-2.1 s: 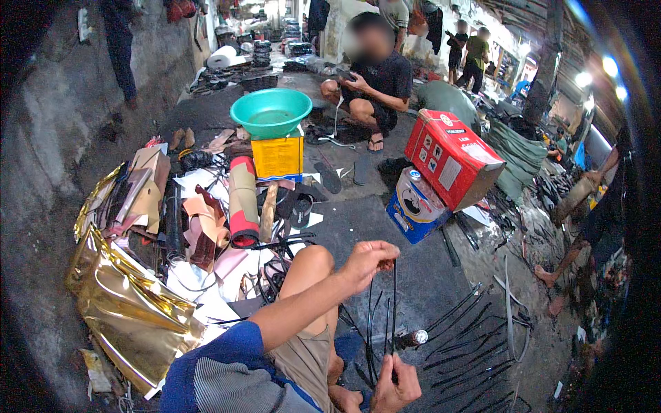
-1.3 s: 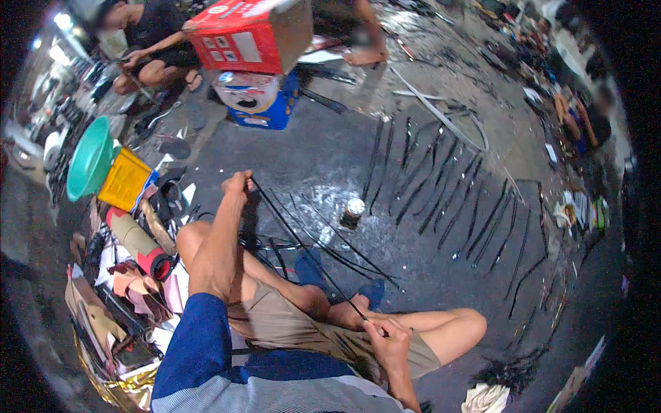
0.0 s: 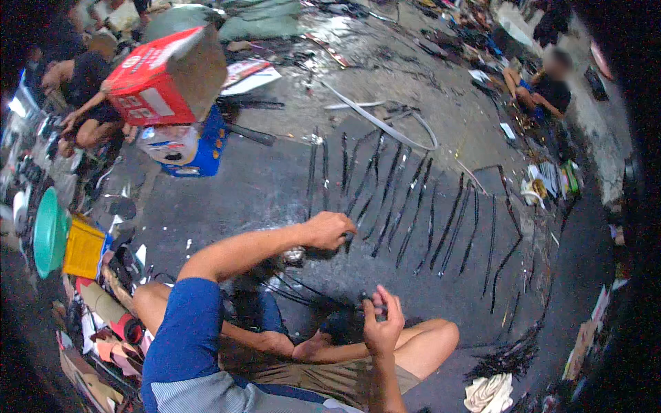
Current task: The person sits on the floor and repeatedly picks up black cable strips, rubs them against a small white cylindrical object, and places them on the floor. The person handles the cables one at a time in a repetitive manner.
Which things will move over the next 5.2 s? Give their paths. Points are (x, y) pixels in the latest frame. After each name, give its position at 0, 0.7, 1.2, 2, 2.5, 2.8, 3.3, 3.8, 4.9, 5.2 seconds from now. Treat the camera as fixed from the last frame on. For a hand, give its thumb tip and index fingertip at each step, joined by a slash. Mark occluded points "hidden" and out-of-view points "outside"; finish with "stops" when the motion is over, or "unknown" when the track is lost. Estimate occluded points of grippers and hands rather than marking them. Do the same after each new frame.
black cable strip: (325, 176) (342, 249) (349, 233) (262, 241) (269, 271) (277, 283) hidden hidden hidden hidden
black cable strip: (344, 165) (344, 165) (344, 165) (344, 165) (344, 165) (344, 165) (344, 165) (344, 165) (348, 255) (335, 247)
left hand: (342, 241)/(353, 232) (312, 281)/(312, 274) (292, 295)/(297, 278) (151, 227)/(154, 223) (187, 203)/(186, 209) (213, 216)/(209, 219) (262, 246)/(263, 238) (341, 241)/(342, 237) (309, 287)/(310, 278) (290, 289)/(296, 276)
right hand: (367, 302)/(378, 288) (313, 299)/(319, 284) (302, 298)/(300, 292) (289, 346)/(287, 343) (336, 361)/(340, 356) (344, 357)/(351, 352) (342, 244)/(354, 229) (389, 311)/(410, 292) (312, 301)/(313, 290) (295, 297)/(293, 290)

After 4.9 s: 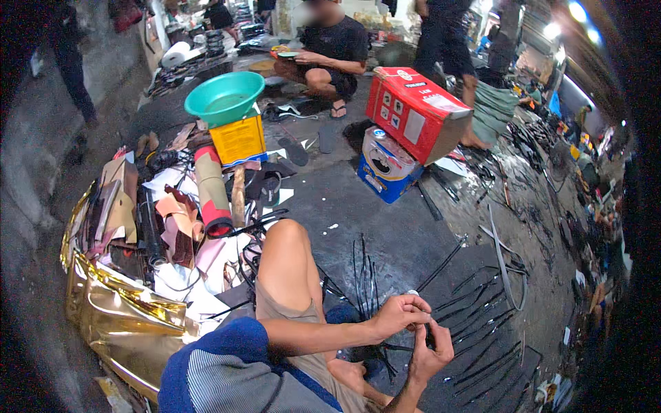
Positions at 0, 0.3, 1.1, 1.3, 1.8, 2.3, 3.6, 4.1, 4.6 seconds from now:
black cable strip: (428, 326) (427, 314) (382, 280) (360, 293) (354, 309) hidden hidden hidden hidden
black cable strip: (441, 266) (441, 266) (441, 266) (441, 266) (441, 266) (444, 258) (426, 327) (407, 297) (368, 307)
left hand: (426, 318)/(428, 313) (419, 309)/(425, 305) (376, 209)/(378, 210) (360, 201)/(358, 205) (358, 237)/(352, 235) (407, 295)/(412, 295) (424, 323)/(428, 319) (412, 241)/(411, 246) (366, 208)/(363, 212)
right hand: (420, 327)/(429, 320) (421, 315)/(425, 310) (395, 343)/(401, 340) (385, 374)/(390, 373) (376, 376)/(379, 385) (404, 359)/(416, 356) (429, 333)/(439, 329) (401, 344)/(409, 343) (369, 386)/(373, 387)

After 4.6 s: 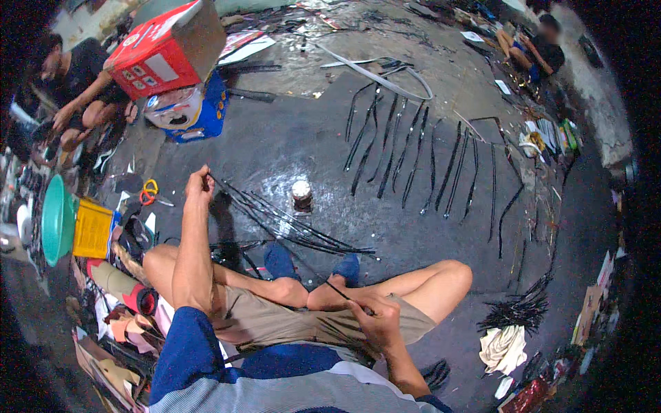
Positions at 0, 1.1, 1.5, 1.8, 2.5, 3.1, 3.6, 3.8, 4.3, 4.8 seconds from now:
black cable strip: (351, 108) (353, 107) (358, 102) (352, 112) (317, 228) (273, 232) (268, 234) (278, 241) hidden hidden
left hand: (207, 163)/(208, 169) (350, 151)/(353, 149) (346, 140)/(347, 137) (340, 138)/(342, 133) (314, 221)/(312, 213) (255, 193)/(259, 195) (199, 155)/(199, 159) (209, 165)/(209, 171) (326, 159)/(328, 149) (351, 196)/(351, 188)
right hand: (350, 302)/(355, 300) (350, 262)/(357, 253) (349, 260)/(357, 250) (364, 233)/(376, 214) (316, 239)/(322, 219) (295, 245)/(296, 237) (339, 299)/(344, 295) (348, 305)/(354, 303) (354, 269)/(364, 258) (352, 265)/(359, 255)

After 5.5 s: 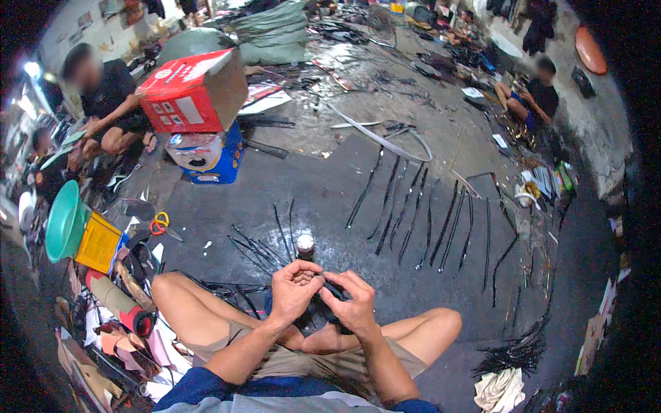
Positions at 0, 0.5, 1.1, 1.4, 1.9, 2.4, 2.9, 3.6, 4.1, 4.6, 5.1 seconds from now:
black cable strip: (321, 281) (316, 279) (283, 270) (273, 274) (280, 290) hidden hidden hidden hidden hidden hidden
black cable strip: (386, 196) (386, 196) (386, 196) (386, 196) (386, 196) (386, 196) (378, 220) (329, 264) (323, 266) (296, 264) (289, 288)
left hand: (322, 278)/(319, 270) (306, 278)/(310, 270) (243, 231)/(247, 229) (214, 203)/(214, 204) (219, 217)/(216, 222) (364, 243)/(359, 236) (356, 256)/(355, 252) (326, 258)/(325, 251) (317, 267)/(320, 257) (260, 221)/(262, 219) (223, 215)/(220, 222)
right hand: (323, 290)/(328, 273) (313, 286)/(317, 276) (304, 310)/(305, 305) (327, 335)/(330, 329) (337, 345)/(345, 343) (356, 312)/(361, 310) (369, 291)/(378, 274) (331, 272)/(337, 259) (325, 275)/(329, 267) (323, 302)/(324, 296) (349, 343)/(350, 336)

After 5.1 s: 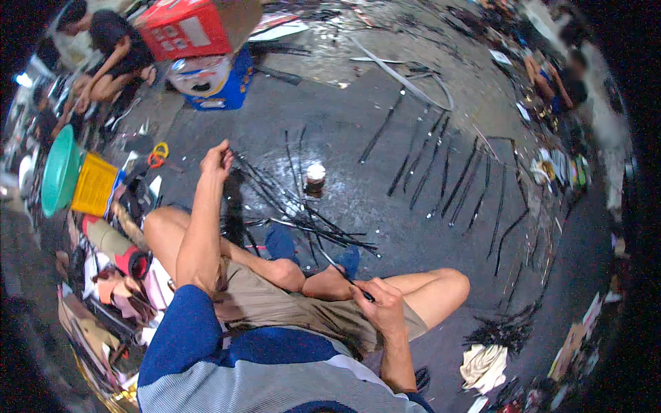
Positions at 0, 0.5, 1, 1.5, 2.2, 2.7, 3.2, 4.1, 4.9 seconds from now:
black cable strip: (382, 126) (382, 126) (385, 120) (385, 138) (356, 210) (335, 212) (325, 220) (300, 226) hidden
black cable strip: (408, 155) (408, 155) (408, 155) (408, 155) (408, 155) (408, 155) (408, 155) (408, 155) (412, 139)
left hand: (226, 140)/(223, 147) (286, 123)/(278, 113) (361, 172)/(362, 169) (393, 186)/(397, 180) (349, 213)/(350, 203) (331, 213)/(334, 202) (316, 200)/(316, 199) (231, 154)/(230, 160) (398, 193)/(403, 190)
right hand: (354, 290)/(357, 283) (351, 271)/(365, 261) (355, 259)/(366, 246) (394, 231)/(411, 217) (354, 224)/(361, 211) (337, 227)/(345, 213) (335, 236)/(337, 228) (363, 290)/(366, 286) (375, 254)/(392, 243)

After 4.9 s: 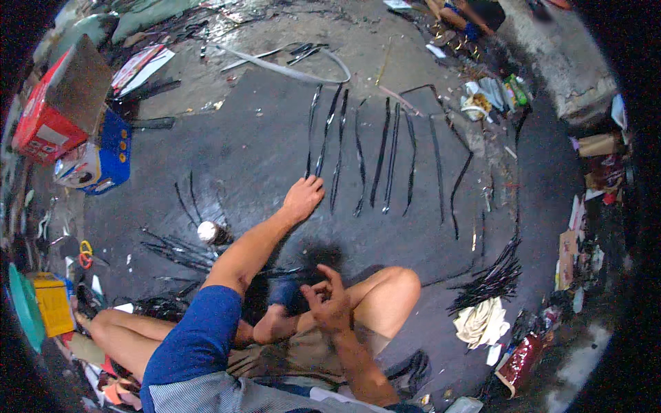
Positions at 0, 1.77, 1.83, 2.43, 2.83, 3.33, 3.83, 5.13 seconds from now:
black cable strip: (311, 134) (244, 293) (239, 294) (198, 272) hidden hidden hidden hidden
black cable strip: (326, 131) (326, 131) (326, 131) (326, 131) (326, 131) (326, 131) (311, 137) (211, 331)
left hand: (315, 200)/(319, 194) (225, 298)/(228, 294) (209, 291)/(212, 288) (117, 205)/(119, 209) (121, 229)/(119, 235) (302, 212)/(296, 201) (307, 200)/(308, 187) (224, 284)/(226, 279)
right hand: (305, 287)/(319, 268) (246, 330)/(243, 328) (242, 335)/(238, 335) (287, 344)/(287, 339) (294, 317)/(297, 311) (296, 282)/(308, 265) (294, 281)/(306, 264) (230, 306)/(233, 285)

